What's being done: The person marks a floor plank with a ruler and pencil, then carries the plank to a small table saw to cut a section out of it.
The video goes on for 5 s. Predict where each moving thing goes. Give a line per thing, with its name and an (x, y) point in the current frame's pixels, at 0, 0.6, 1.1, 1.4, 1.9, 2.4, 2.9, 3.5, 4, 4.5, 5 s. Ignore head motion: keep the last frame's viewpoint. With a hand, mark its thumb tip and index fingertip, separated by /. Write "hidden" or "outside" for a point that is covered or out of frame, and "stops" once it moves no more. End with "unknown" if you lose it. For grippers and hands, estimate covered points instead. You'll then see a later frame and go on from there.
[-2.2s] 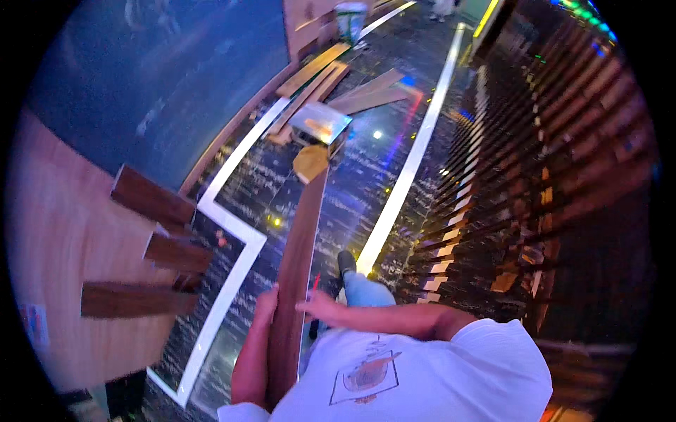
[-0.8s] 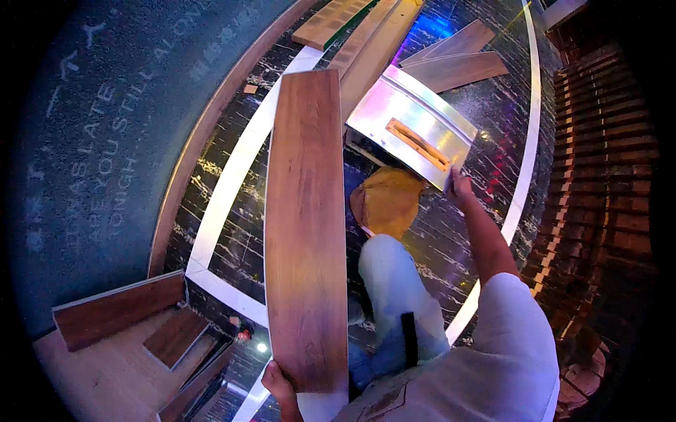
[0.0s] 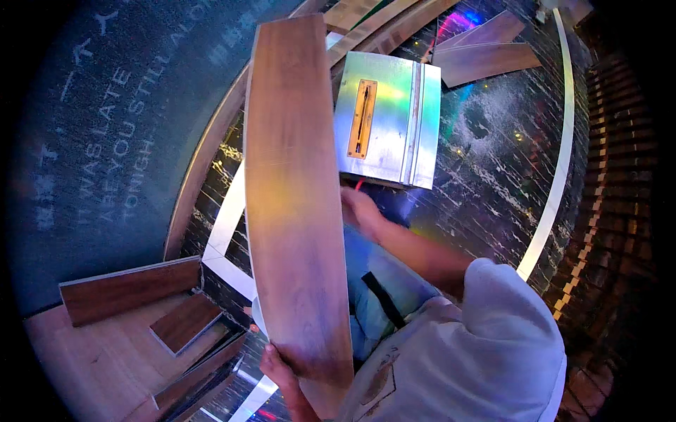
long brown floor plank: (296, 200) (344, 193) (360, 148) (373, 114) (382, 88) (389, 58) (387, 53) (392, 58) (390, 62) stops
red pencil: hidden hidden (400, 237) (427, 199) (447, 119) (443, 67) (441, 60) (438, 53) (436, 56) stops
left hand: (268, 343)/(280, 346) (284, 229)/(292, 234) (308, 239)/(305, 221) (332, 185)/(328, 167) (346, 126)/(345, 110) (358, 77)/(356, 67) (357, 64)/(356, 54) (365, 64)/(363, 54) (365, 67)/(363, 55) stops
right hand: (340, 190)/(328, 192) (362, 229)/(357, 221) (369, 241)/(373, 234) (391, 201)/(400, 192) (410, 130)/(422, 124) (420, 79)/(426, 80) (419, 76)/(413, 79) (412, 63)/(420, 57) (413, 69)/(420, 59) stops

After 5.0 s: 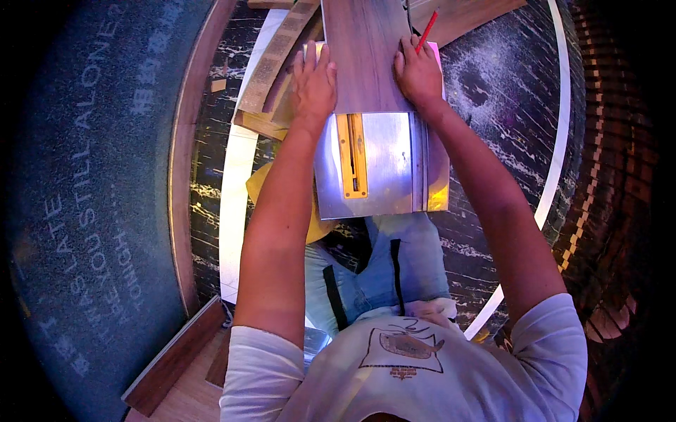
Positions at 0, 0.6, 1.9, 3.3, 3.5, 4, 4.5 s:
long brown floor plank: (367, 47) (366, 47) (370, 59) (371, 81) (374, 86) (372, 98) (373, 108)
red pencil: (427, 32) (425, 37) (429, 64) (431, 89) (433, 98) (433, 112) (433, 127)
left hand: (332, 64)/(327, 47) (333, 69)/(327, 52) (334, 95)/(329, 74) (337, 123)/(330, 101) (339, 132)/(331, 110) (339, 148)/(332, 125) (341, 161)/(334, 138)
right hand: (399, 54)/(407, 38) (400, 59)/(407, 43) (403, 87)/(412, 68) (405, 113)/(415, 93) (407, 121)/(416, 100) (406, 136)/(416, 115) (407, 150)/(417, 128)

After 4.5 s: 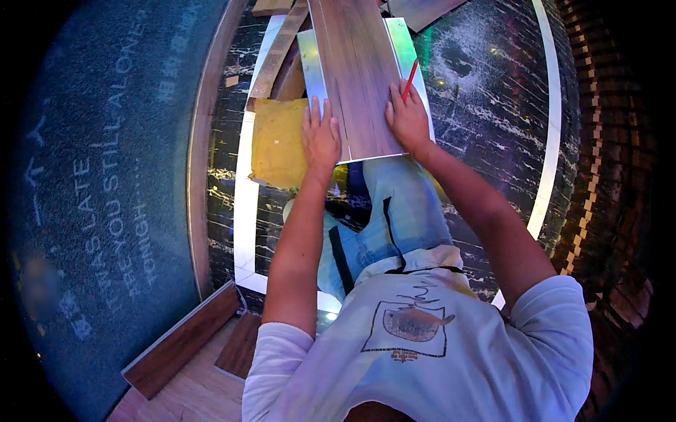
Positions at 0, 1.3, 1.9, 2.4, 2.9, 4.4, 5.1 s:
long brown floor plank: (356, 72) (357, 73) (361, 84) (363, 87) (369, 101) (366, 107) (370, 120)
red pencil: (410, 81) (412, 92) (418, 113) (418, 123) (425, 137) (428, 159) hidden
left hand: (335, 119)/(327, 101) (353, 158)/(350, 159) (357, 176)/(354, 177) (355, 190)/(354, 190) (358, 203)/(359, 203) (365, 240)/(366, 242) (367, 240)/(367, 241)
right hand: (391, 105)/(396, 84) (394, 117)/(399, 98) (399, 136)/(405, 117) (397, 151)/(405, 129) (403, 164)/(408, 144) (412, 170)/(413, 180) (408, 157)/(408, 168)

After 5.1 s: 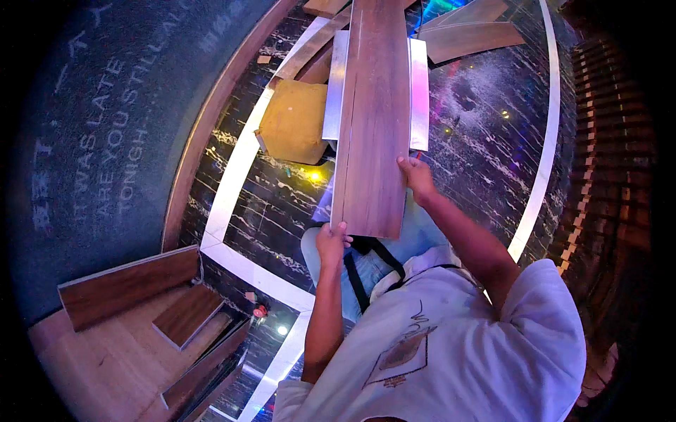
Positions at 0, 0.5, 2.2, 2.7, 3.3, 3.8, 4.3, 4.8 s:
long brown floor plank: (376, 114) (375, 125) (373, 145) (374, 143) (371, 149) (372, 153) (370, 156) (370, 158)
left hand: (344, 222)/(343, 225) (341, 233)/(341, 235) (338, 279)/(337, 281) (336, 292)/(335, 296) (332, 306)/(332, 308) (331, 314)/(331, 316) (330, 321)/(329, 324) (329, 326)/(327, 328)
right hand: (401, 156)/(399, 167) (401, 167)/(398, 177) (401, 160)/(395, 168) (401, 162)/(395, 170) (397, 168)/(393, 175) (397, 180)/(391, 186) (396, 172)/(390, 176) (395, 170)/(388, 177)

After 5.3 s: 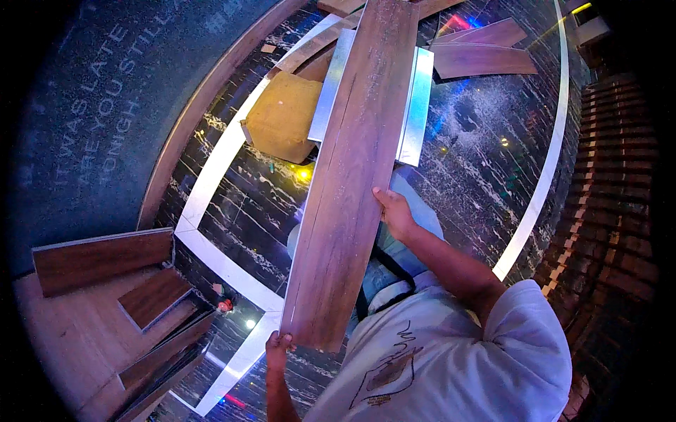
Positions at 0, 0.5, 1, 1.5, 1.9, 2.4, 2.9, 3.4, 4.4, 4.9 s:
long brown floor plank: (356, 167) (352, 168) (356, 209) (454, 130) (432, 94) (399, 71) (392, 56) (389, 59) (386, 64) (386, 67)
red pencil: hidden hidden hidden hidden (502, 131) (501, 84) (520, 137) hidden hidden hidden
left hand: (289, 334)/(288, 336) (288, 338)/(286, 337) (289, 352)/(288, 346) (425, 306)/(419, 296) (265, 157)/(273, 158) (300, 52)/(299, 58) (311, 54)/(306, 54) (324, 60)/(320, 58) (322, 69)/(320, 68) (321, 73)/(318, 71)
right hand: (378, 188)/(369, 192) (376, 189)/(368, 193) (395, 158)/(386, 159) (483, 126)/(483, 134) (488, 129)/(488, 142) (491, 89)/(497, 102) (499, 119)/(495, 117) (470, 97)/(471, 96) (470, 103)/(471, 101) (470, 108)/(470, 107)

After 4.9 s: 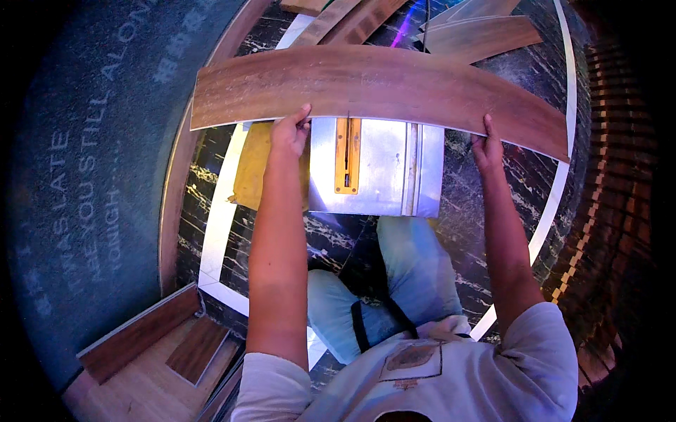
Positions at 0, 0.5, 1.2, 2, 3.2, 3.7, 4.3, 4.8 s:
long brown floor plank: (383, 82) (386, 77) (387, 89) (387, 96) (386, 100) (385, 98) (384, 77) (375, 69)
narrow wood offcut strip: hidden hidden hidden hidden hidden hidden (465, 128) (502, 104)
left hand: (305, 107)/(301, 104) (307, 100)/(304, 98) (306, 112)/(300, 111) (308, 121)/(301, 120) (304, 125)/(300, 124) (304, 124)/(299, 124) (301, 107)/(297, 107) (294, 104)/(293, 103)
right hand: (488, 118)/(487, 113) (488, 109)/(488, 104) (487, 122)/(486, 118) (488, 131)/(487, 125) (486, 133)/(488, 126) (486, 132)/(487, 125) (494, 125)/(488, 120) (548, 104)/(536, 96)

